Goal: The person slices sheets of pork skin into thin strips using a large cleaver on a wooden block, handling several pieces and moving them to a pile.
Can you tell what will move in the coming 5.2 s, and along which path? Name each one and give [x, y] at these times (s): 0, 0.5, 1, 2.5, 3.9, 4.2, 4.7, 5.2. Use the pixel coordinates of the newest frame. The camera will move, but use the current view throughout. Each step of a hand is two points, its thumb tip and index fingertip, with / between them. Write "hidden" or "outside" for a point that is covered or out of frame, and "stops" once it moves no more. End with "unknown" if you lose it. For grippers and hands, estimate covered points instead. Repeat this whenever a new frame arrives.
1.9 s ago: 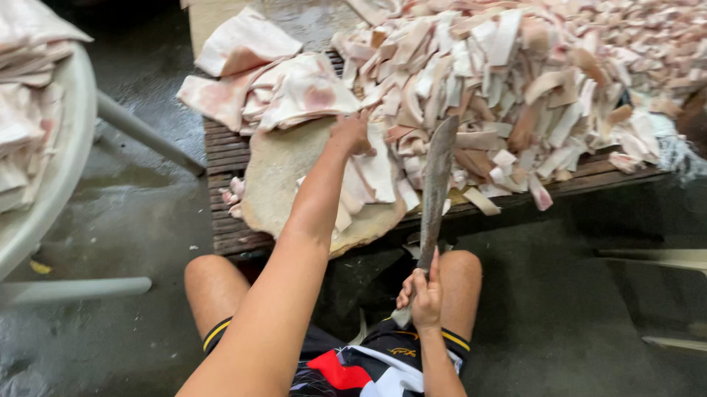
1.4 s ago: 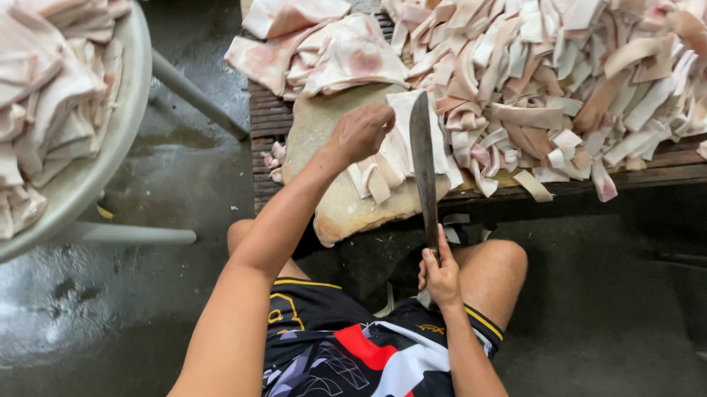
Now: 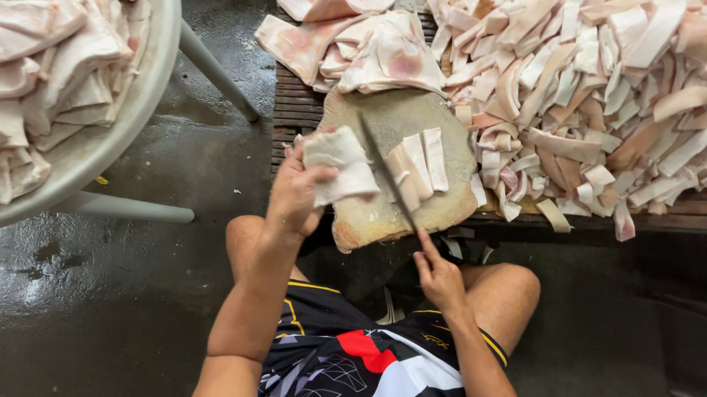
large cleaver: [392, 185] [439, 126] [408, 161] [448, 131] [490, 188] [519, 177] [475, 186] [455, 209]
white rectangular pork skin piece: [340, 165] [371, 198] [366, 190] [375, 190] hidden hidden hidden hidden
bunch of white pork skin strips: [418, 168] [418, 168] [418, 168] [418, 168] [448, 160] [449, 151] [438, 180] [448, 199]
left hand: [331, 171]/[331, 127] [340, 202]/[345, 195] [341, 200]/[343, 187] [354, 188]/[353, 186] [399, 184]/[452, 167] [408, 170]/[475, 183] [413, 212]/[437, 198] [425, 203]/[423, 175]
right hand: [416, 256]/[424, 228] [449, 262]/[465, 227] [424, 248]/[432, 222] [440, 257]/[456, 225] [465, 264]/[487, 240] [486, 254]/[509, 235] [466, 256]/[479, 234] [454, 259]/[462, 236]

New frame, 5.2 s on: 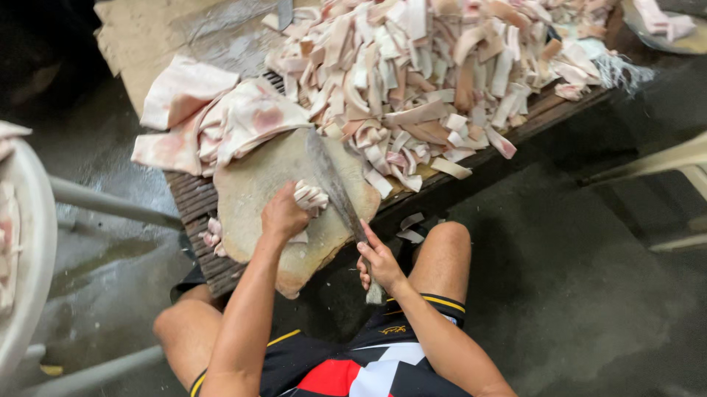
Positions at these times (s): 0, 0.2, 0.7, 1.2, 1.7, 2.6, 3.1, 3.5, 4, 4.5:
large cleaver: [340, 201] [337, 201] [335, 196] [331, 193] [383, 117] [344, 167] [385, 124] [416, 84] [362, 127] [346, 172]
bunch of white pork skin strips: [306, 203] [308, 219] [298, 216] [297, 216] [307, 82] hidden hidden hidden hidden hidden
small bunch of white pork skin strips: hidden hidden hidden hidden [300, 202] [291, 211] [322, 106] hidden hidden hidden
pork skin sheet with pink blotch: [257, 118] [257, 118] [257, 118] [257, 118] [257, 118] [257, 118] [257, 118] [250, 106] [265, 98] [293, 208]
left hand: [314, 210]/[300, 189] [307, 246]/[317, 209] [305, 240]/[305, 186] [306, 231]/[301, 205] [321, 90]/[319, 78] [289, 246]/[291, 201] [346, 116]/[323, 91] [293, 124]/[279, 111] [288, 94]/[272, 94] [247, 227]/[252, 219]
right hand: [361, 243]/[362, 218] [360, 247]/[360, 222] [358, 245]/[360, 219] [356, 245]/[359, 218] [392, 187]/[400, 161] [359, 237]/[369, 204] [385, 213]/[398, 179] [404, 171]/[426, 142] [378, 200]/[388, 167] [365, 228]/[372, 197]

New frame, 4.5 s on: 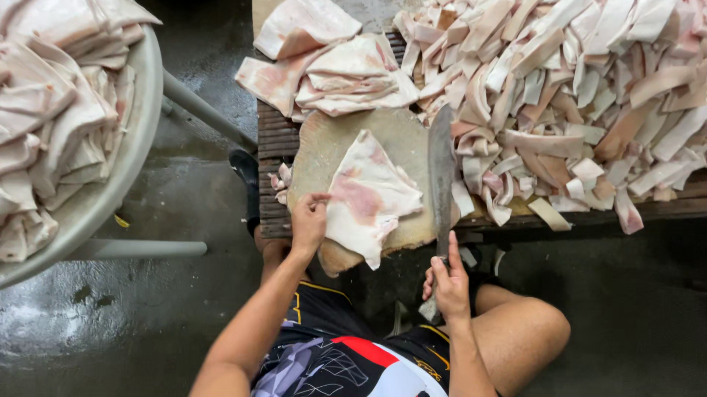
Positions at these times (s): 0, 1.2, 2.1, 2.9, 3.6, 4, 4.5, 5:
large cleaver: [441, 193] [345, 152] [345, 208] [345, 183] [363, 207] [419, 177] [417, 183] [357, 184]
pork skin sheet with pink blotch: [367, 196] [349, 194] [340, 202] [347, 226] [283, 212] [352, 195] [368, 206] [349, 193]
long tapered pork skin piece: hidden hidden hidden [358, 184] [358, 184] [430, 155] [407, 144] [407, 144]
left hand: [324, 201]/[330, 196] [305, 206]/[303, 193] [303, 200]/[303, 188] [321, 226]/[331, 208] [258, 202]/[261, 187] [347, 212]/[340, 189] [338, 199]/[336, 188] [316, 194]/[314, 184]
right hand: [436, 256]/[455, 228] [384, 270]/[387, 232] [376, 286]/[377, 256] [364, 268]/[369, 240] [392, 281]/[392, 253] [428, 251]/[438, 224] [420, 253]/[434, 224] [375, 270]/[381, 244]

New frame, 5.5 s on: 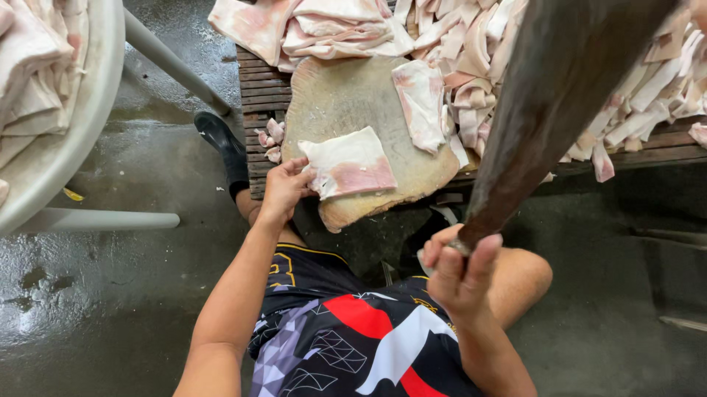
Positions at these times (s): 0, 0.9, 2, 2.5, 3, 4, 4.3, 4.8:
large cleaver: [541, 105] [369, 155] [433, 113] [354, 159] [387, 156] [514, 134] [409, 152] [385, 165]
pork skin sheet with pink blotch: [348, 164] [354, 163] [345, 170] [323, 177] [328, 166] hidden hidden hidden
long tapered pork skin piece: [421, 105] [421, 105] [421, 105] [421, 105] [421, 105] [452, 78] [326, 85] [355, 153]
left hand: [313, 170]/[313, 159] [324, 170]/[325, 169] [327, 176]/[326, 176] [320, 165]/[323, 169] [291, 153]/[326, 159] [445, 84]/[447, 65] [319, 85]/[310, 65] [325, 187]/[333, 158]
right hand: [442, 253]/[479, 235] [386, 235]/[388, 208] [426, 246]/[441, 211] [383, 235]/[385, 207] [402, 236]/[411, 207] [485, 215]/[504, 193] [423, 239]/[433, 207] [404, 237]/[410, 208]

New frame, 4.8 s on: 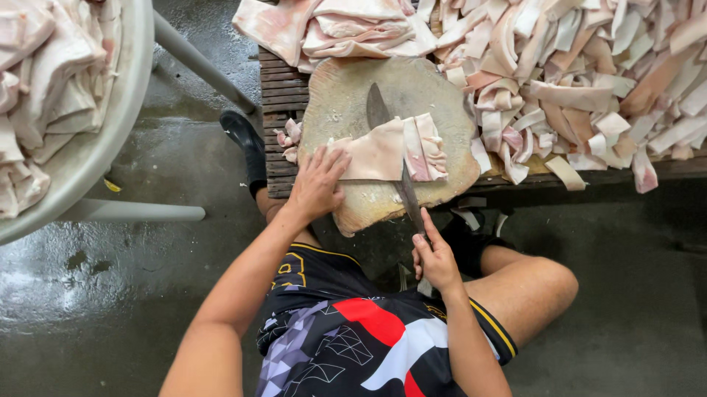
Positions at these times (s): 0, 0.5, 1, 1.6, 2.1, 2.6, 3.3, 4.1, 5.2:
large cleaver: [398, 165] [394, 163] [384, 119] [382, 156] [366, 157] [429, 110] [395, 115] [425, 123] [348, 174]
long tapered pork skin piece: [367, 153] [362, 144] [349, 174] [349, 178] [344, 169] [355, 171] [357, 173] [347, 166] [350, 158]
left hand: [336, 186]/[345, 158] [345, 147]/[345, 133] [318, 174]/[317, 164] [325, 173]/[324, 160] [324, 174]/[326, 164] [341, 176]/[344, 167] [344, 181]/[343, 185] [338, 157]/[339, 153] [345, 169]/[331, 153]
right hand: [414, 239]/[422, 209] [415, 231]/[420, 203] [411, 246]/[420, 210] [403, 236]/[407, 206] [389, 243]/[391, 213] [424, 253]/[446, 232] [412, 246]/[422, 211] [428, 249]/[447, 213] [385, 248]/[380, 221]

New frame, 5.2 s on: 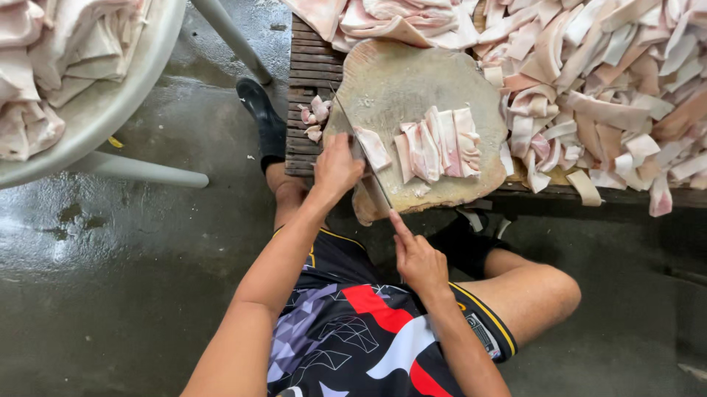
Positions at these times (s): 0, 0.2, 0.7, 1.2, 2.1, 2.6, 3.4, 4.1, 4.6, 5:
large cleaver: [366, 165] [391, 170] [435, 158] [518, 177] [537, 146] [540, 149] [471, 151] [481, 172] [474, 165] [542, 90]
bunch of pinkish pork skin strips: [437, 144] [437, 144] [437, 144] [451, 165] [573, 18] hidden hidden hidden hidden hidden
folded pale pork skin sheet: [403, 11] [403, 11] [403, 11] [403, 11] [403, 11] [403, 11] [413, 0] outside [408, 155] [407, 151]
left hand: [362, 160]/[349, 142] [366, 169]/[359, 153] [381, 157]/[378, 146] [405, 180]/[490, 175] outside [425, 45]/[428, 35] outside outside [402, 159]/[379, 123] [374, 153]/[351, 131]
right hand: [395, 244]/[393, 217] [410, 250]/[415, 221] [439, 242]/[451, 212] [499, 240]/[517, 220] [513, 222]/[526, 201] [521, 226]/[532, 204] [475, 214]/[481, 191] [480, 234]/[486, 209] [475, 233]/[484, 209] [495, 251]/[526, 230]

